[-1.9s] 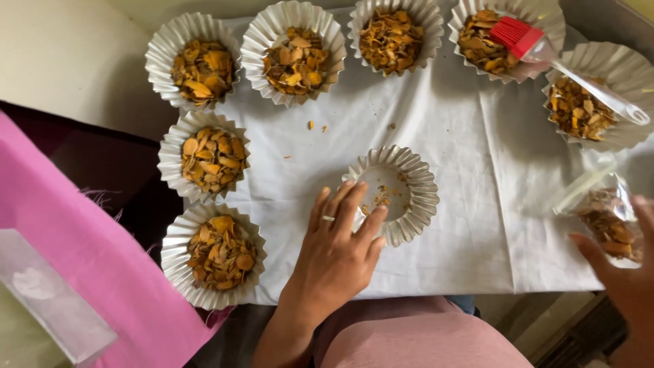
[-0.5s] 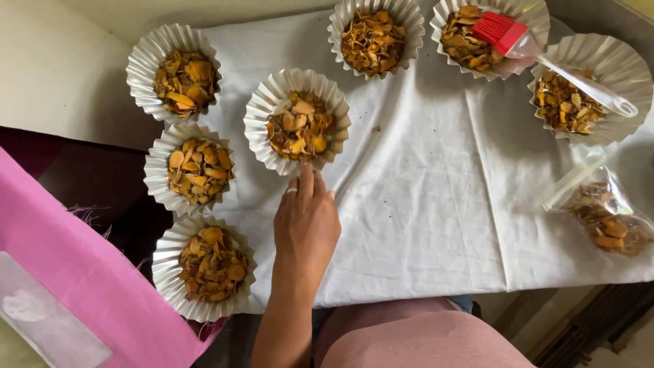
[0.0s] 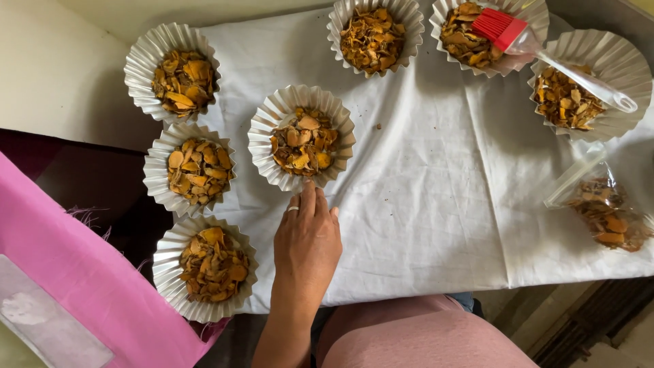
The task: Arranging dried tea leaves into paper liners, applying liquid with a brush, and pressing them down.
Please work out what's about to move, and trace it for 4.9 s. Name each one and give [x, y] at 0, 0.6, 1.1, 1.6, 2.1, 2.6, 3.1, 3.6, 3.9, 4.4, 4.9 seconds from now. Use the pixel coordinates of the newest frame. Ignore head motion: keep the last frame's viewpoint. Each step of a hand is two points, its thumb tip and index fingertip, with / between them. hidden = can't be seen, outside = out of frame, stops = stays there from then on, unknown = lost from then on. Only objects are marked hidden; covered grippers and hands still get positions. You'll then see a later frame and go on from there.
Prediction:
fluted metal tin, initially empty: hidden [496, 207] [446, 210] stops
fluted tin of dried orange slices: [301, 138] [306, 169] stops
small fluted tin of dried flakes: [375, 32] [375, 32] [375, 32] [356, 26] [280, 46] [258, 45] stops
large fluted tin of dried slices: [488, 27] [488, 27] [488, 27] [488, 27] [488, 27] [487, 26] [408, 24] [357, 41] stops
wide fluted tin of dried slices: [590, 85] [590, 85] [590, 85] [590, 85] [590, 85] [590, 85] [590, 85] [590, 85] [590, 85] [505, 39] [490, 20]
red silicone brush with clear handle: [550, 60] [550, 60] [550, 60] [550, 60] [550, 60] [514, 57] [463, 51] [394, 50] stops
left hand: [333, 213]/[316, 192] [340, 239]/[332, 240] [349, 240]/[346, 229] [338, 243]/[337, 231] [287, 275]/[286, 261] [314, 263]/[315, 247] [335, 258]/[335, 244] [339, 258]/[340, 244] [343, 254]/[345, 240] [349, 260]/[350, 245] [345, 252]/[346, 239]

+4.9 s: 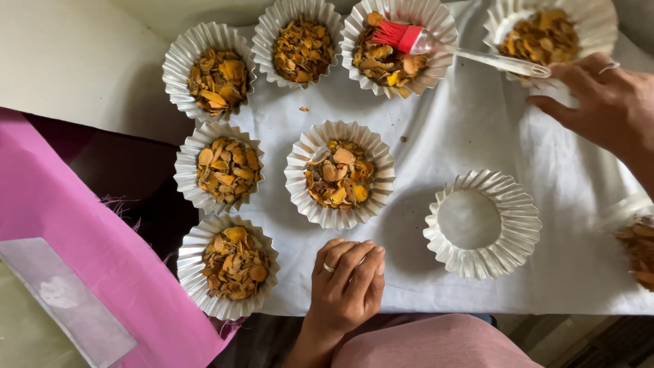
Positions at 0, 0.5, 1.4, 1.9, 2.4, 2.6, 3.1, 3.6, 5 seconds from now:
fluted metal tin, initially empty: [481, 224] [480, 226] [442, 152] stops
wide fluted tin of dried slices: [550, 31] [518, 43] stops
red silicone brush with clear handle: [458, 52] [458, 52] [455, 60] [463, 53] [398, 207] [258, 231] [229, 246] [231, 250] [239, 267]
left hand: [378, 263]/[381, 250] [442, 260]/[449, 250] [368, 190]/[357, 174] [352, 198]/[347, 184] [387, 161]/[371, 145] [308, 165]/[300, 150] [253, 207]/[242, 191] [263, 205]/[251, 189] [278, 223]/[275, 196]
right hand: [528, 102]/[556, 70] [567, 127]/[581, 112] [495, 84]/[516, 52] [507, 67]/[542, 58] [446, 244]/[450, 201] [460, 172]/[468, 110] [396, 228]/[376, 191] [347, 221]/[361, 206] [344, 176]/[335, 157]

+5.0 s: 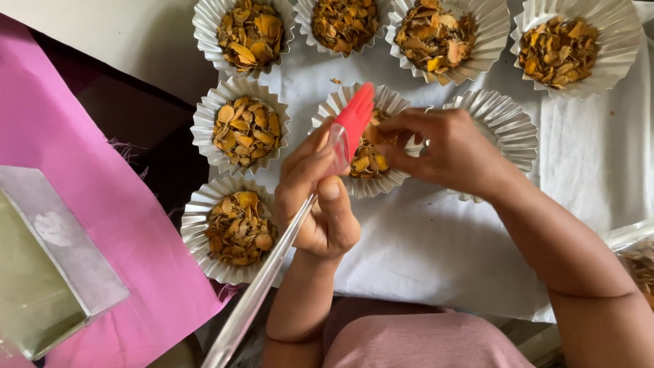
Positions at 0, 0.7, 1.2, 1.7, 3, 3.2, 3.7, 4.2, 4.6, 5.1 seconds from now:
red silicone brush with clear handle: [300, 217] [275, 204] [280, 194] [285, 198] [290, 193] [287, 196] [310, 202] [295, 203] [289, 203] [290, 205]
dried orange slice: [380, 131] [399, 130] [465, 160] [465, 160] hidden hidden hidden hidden hidden hidden
small dried orange slice: hidden hidden hidden hidden hidden hidden [405, 110] [452, 117] hidden hidden
left hand: [326, 183]/[327, 153] [310, 171]/[314, 157] [305, 168]/[305, 152] [311, 169]/[314, 154] [323, 158]/[319, 141] [318, 161]/[315, 143] [344, 177]/[343, 159] [328, 172]/[325, 156] [319, 174]/[312, 155] [321, 178]/[317, 160]
right hand: [380, 153]/[374, 131] [416, 147]/[404, 143] [455, 139]/[504, 137] [380, 150]/[383, 147] [430, 131]/[433, 116] [356, 173]/[365, 163] [410, 131]/[403, 118] [459, 127]/[455, 114] [409, 132]/[407, 119] [390, 139]/[395, 137]

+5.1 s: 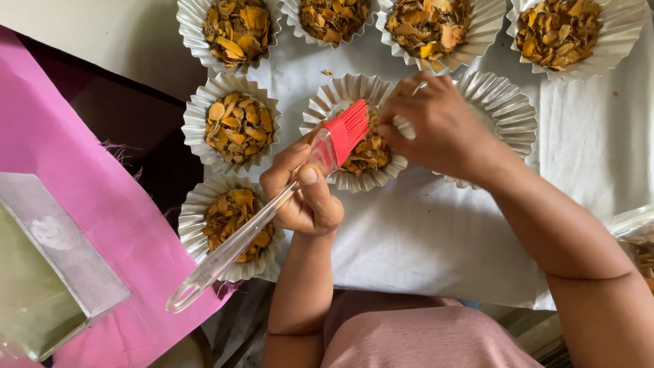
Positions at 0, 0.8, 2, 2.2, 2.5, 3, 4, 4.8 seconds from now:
small dried orange flake: [376, 127] hidden hidden [457, 115] stops
long dried orange slice: hidden hidden [394, 108] [483, 130] [481, 134] [478, 141] stops
left hand: [306, 174]/[303, 155] [311, 166]/[303, 147] [301, 165]/[300, 154] [289, 167]/[283, 151] [295, 166]/[290, 149] [295, 171]/[295, 154] [292, 165]/[289, 148] [290, 168]/[291, 151]
right hand: [382, 129]/[386, 127] [462, 138]/[478, 116] [404, 125]/[405, 118] [488, 126]/[494, 125] [417, 132]/[421, 117] [370, 149]/[386, 145] [479, 130]/[489, 119] [357, 141]/[368, 144]

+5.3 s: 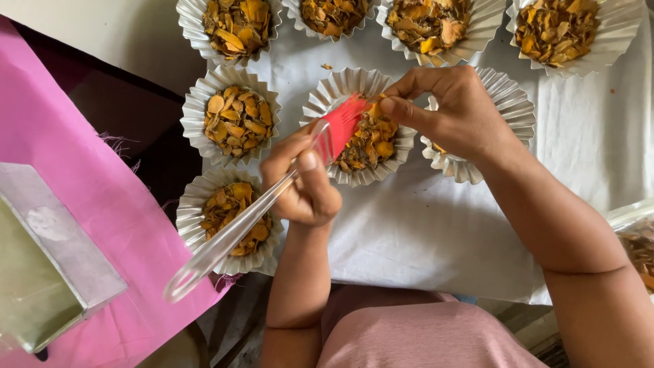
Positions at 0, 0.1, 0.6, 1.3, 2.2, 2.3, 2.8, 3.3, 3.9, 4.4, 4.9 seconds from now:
fluted metal tin, initially empty: [479, 125] [479, 125] [479, 125] [479, 125] [479, 125] [479, 125] [479, 125] [479, 125] [563, 134] [596, 137] [615, 126]
fluted tin of dried orange slices: [360, 126] [360, 126] [360, 126] [360, 126] [360, 126] [360, 126] [360, 126] [360, 126] [429, 128] [471, 122] [468, 119]
red silicone brush with clear handle: [274, 192] [275, 202] [267, 189] [268, 192] [288, 201] [294, 195] [316, 142] [330, 109] [386, 122] [425, 108] [418, 125]
left hand: [310, 155]/[310, 145] [310, 161]/[306, 149] [298, 154]/[295, 138] [301, 157]/[299, 140] [320, 162]/[317, 148] [324, 160]/[321, 146] [311, 157]/[317, 130] [324, 133]/[304, 109] [373, 142]/[370, 112] [414, 122]/[411, 96] [468, 110]/[459, 77]
right hand: [381, 108]/[382, 110] [380, 108]/[382, 107] [492, 104]/[524, 131] [380, 154]/[393, 133] [383, 104]/[380, 107] [383, 105]/[384, 108] [484, 105]/[487, 88] [460, 186]/[465, 152] [549, 190]/[545, 183] [580, 200]/[577, 179] [488, 138]/[489, 126]

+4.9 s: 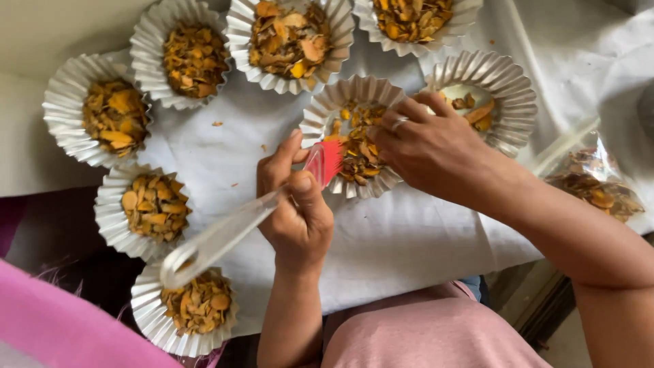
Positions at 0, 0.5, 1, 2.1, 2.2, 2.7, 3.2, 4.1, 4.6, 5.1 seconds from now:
red silicone brush with clear handle: [264, 206] [261, 214] [310, 215] [282, 210] [283, 218] [318, 222] [309, 211] [314, 221] [311, 211] [296, 207]
large oval dried orange slice: hidden hidden hidden hidden [364, 120] [371, 103] [450, 137] stops
left hand: [299, 180]/[294, 137] [298, 181]/[291, 144] [326, 178]/[324, 161] [302, 175]/[297, 155] [303, 186]/[294, 163] [333, 183]/[324, 165] [326, 177]/[314, 158] [333, 196]/[320, 171] [325, 177]/[321, 162] [312, 175]/[305, 159]
right hand: [381, 150]/[378, 138] [365, 145]/[366, 140] [383, 117]/[380, 113] [366, 140]/[366, 132] [371, 124]/[370, 119] [390, 105]/[397, 100] [437, 108]/[439, 88] [377, 112]/[374, 103] [388, 115]/[389, 104] [408, 122]/[411, 104]

